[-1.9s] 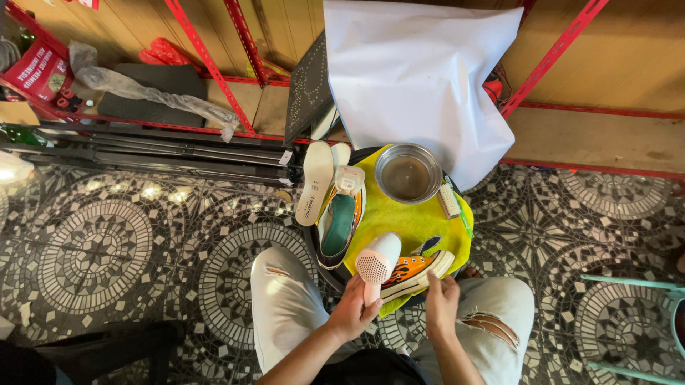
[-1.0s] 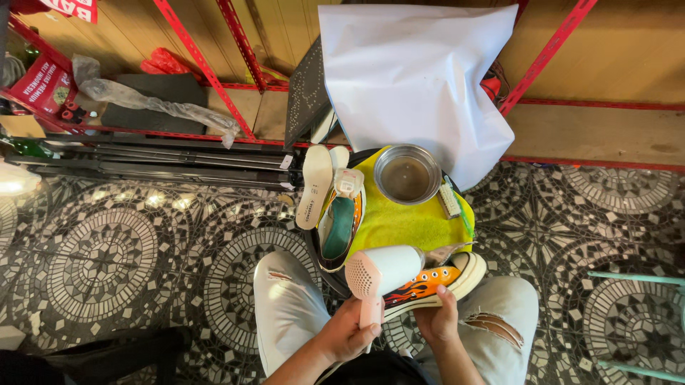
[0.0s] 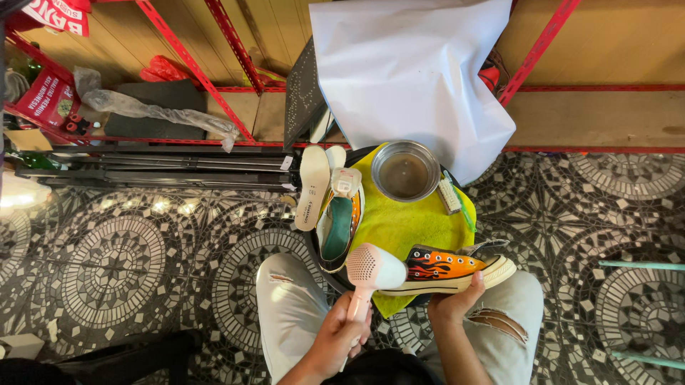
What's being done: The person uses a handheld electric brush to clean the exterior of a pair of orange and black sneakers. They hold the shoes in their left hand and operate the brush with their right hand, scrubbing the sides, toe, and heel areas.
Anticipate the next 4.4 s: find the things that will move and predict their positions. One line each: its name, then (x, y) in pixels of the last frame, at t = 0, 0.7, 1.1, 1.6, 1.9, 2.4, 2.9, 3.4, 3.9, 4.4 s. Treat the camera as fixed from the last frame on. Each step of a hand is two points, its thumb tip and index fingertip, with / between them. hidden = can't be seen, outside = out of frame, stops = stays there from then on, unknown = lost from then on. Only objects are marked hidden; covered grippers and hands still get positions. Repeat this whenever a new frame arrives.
pink and white hair dryer: (371, 272) (355, 283) (342, 280) (348, 276) (359, 287) (335, 277) (335, 278) (350, 276) (352, 274) (359, 275)
orange and black flame sneaker: (444, 269) (437, 276) (434, 275) (429, 278) (431, 275) (429, 277) (432, 278) (431, 274) stops
left hand: (366, 327)/(369, 311) (354, 310)/(356, 302) (336, 307)/(340, 303) (345, 303)/(341, 302) (355, 315)/(348, 314) (332, 304)/(327, 307) (332, 304)/(327, 309) (348, 303)/(343, 303) (350, 302)/(345, 299) (358, 302)/(351, 299)
right hand: (476, 275)/(463, 256) (467, 278)/(455, 256) (467, 279)/(454, 258) (467, 286)/(457, 260) (477, 286)/(447, 270) (477, 283)/(453, 259) (478, 286)/(457, 260) (475, 286)/(456, 262) (467, 291)/(465, 261) (464, 289)/(459, 259)

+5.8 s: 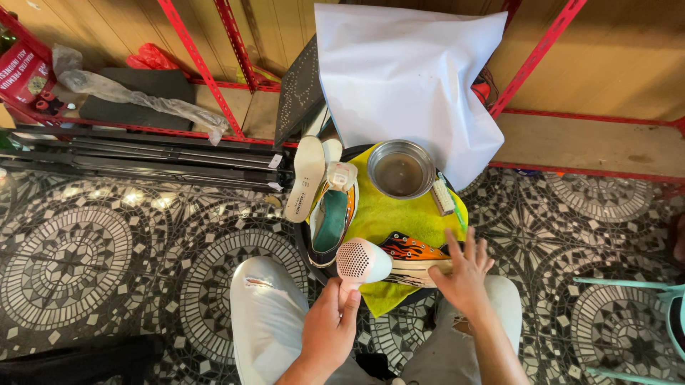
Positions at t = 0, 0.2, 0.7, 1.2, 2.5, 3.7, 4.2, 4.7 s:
pink and white hair dryer: (360, 265) (360, 266) (354, 268) (334, 258) (373, 269) (377, 289) (382, 298) (363, 264)
orange and black flame sneaker: (413, 260) (411, 257) (414, 274) (397, 278) (399, 288) (395, 292) stops
left hand: (354, 292)/(350, 290) (354, 294)/(350, 291) (346, 294)/(344, 294) (331, 284)/(326, 286) (360, 285)/(351, 273) (363, 305)/(356, 291) (372, 315)/(363, 306) (352, 282)/(342, 270)
right hand: (434, 269)/(446, 229) (431, 262)/(433, 226) (396, 260)/(421, 261) (388, 254)/(387, 254) (407, 251)/(396, 263) (400, 257)/(382, 260) stops

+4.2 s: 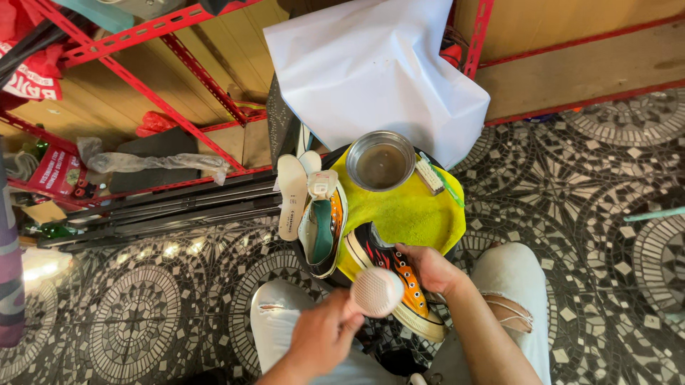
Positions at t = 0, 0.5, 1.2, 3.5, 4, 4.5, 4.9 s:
pink and white hair dryer: (374, 294) (349, 265) (341, 269) hidden hidden (333, 260) (358, 290)
orange and black flame sneaker: (400, 282) (399, 284) (397, 283) hidden hidden (385, 269) (399, 272)
left hand: (363, 314)/(360, 305) (338, 286)/(333, 274) (331, 287)/(328, 280) unknown

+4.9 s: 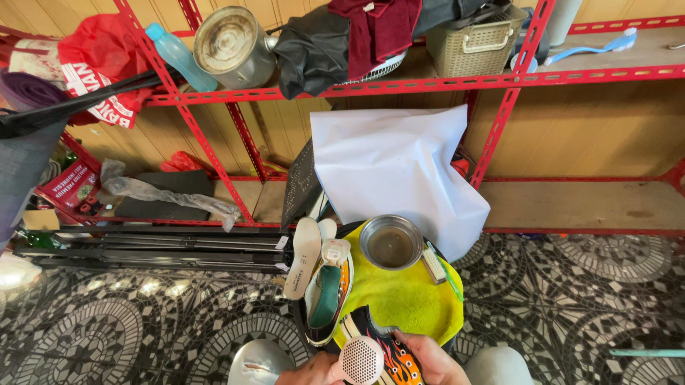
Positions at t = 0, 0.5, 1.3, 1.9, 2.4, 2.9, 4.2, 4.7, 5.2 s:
pink and white hair dryer: (359, 361) (350, 344) (374, 382) (367, 377) (332, 320) (330, 315) (333, 308) (333, 309) (366, 361)
orange and black flame sneaker: (394, 355) (393, 359) (398, 364) (399, 365) (389, 369) (388, 368) (388, 355) (387, 361) (396, 364)
left hand: (348, 375)/(344, 360) (338, 363)/(333, 350) outside/(352, 382) outside/(351, 384) (322, 347)/(315, 337) (319, 340)/(313, 331) (321, 335)/(314, 329) (324, 334)/(320, 330) (354, 380)/(345, 372)

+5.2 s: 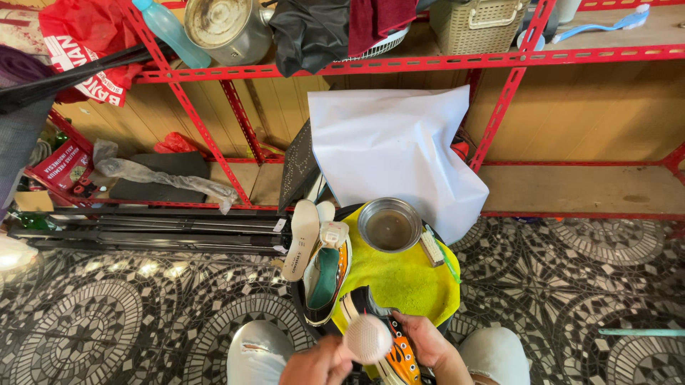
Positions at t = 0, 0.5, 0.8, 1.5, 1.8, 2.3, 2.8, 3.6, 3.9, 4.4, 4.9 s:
pink and white hair dryer: (365, 340) (364, 340) (345, 305) (338, 292) (364, 329) (333, 287) (347, 303) (339, 288) (377, 355) (352, 307) (341, 294)
left hand: (353, 358)/(344, 350) (351, 358)/(342, 352) (333, 323)/(329, 320) (328, 312)/(326, 304) (353, 347)/(346, 343) (321, 310)/(318, 304) (335, 325)/(331, 321) (326, 312)/(323, 304) (363, 375)/(358, 357) (341, 330)/(338, 318) (330, 316)/(326, 309)

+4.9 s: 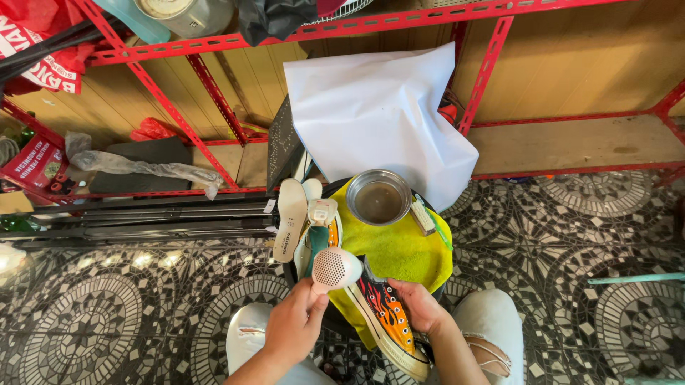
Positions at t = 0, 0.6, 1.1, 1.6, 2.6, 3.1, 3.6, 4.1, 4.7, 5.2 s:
pink and white hair dryer: (334, 272) (352, 291) (382, 333) (391, 337) (388, 339) (378, 333) (383, 348) (379, 333) (370, 319) (361, 304)
orange and black flame sneaker: (384, 314) (387, 314) (382, 305) (379, 303) (378, 302) (382, 304) (383, 307) (386, 306) (388, 314) (388, 316)
left hand: (323, 295)/(320, 288) (340, 312)/(336, 307) (368, 352)/(359, 341) (369, 348)/(361, 331) (358, 349)/(365, 327) (352, 343)/(355, 321) (348, 359)/(362, 332) (362, 343)/(359, 324) (352, 332)/(349, 319) (349, 317)/(347, 307)

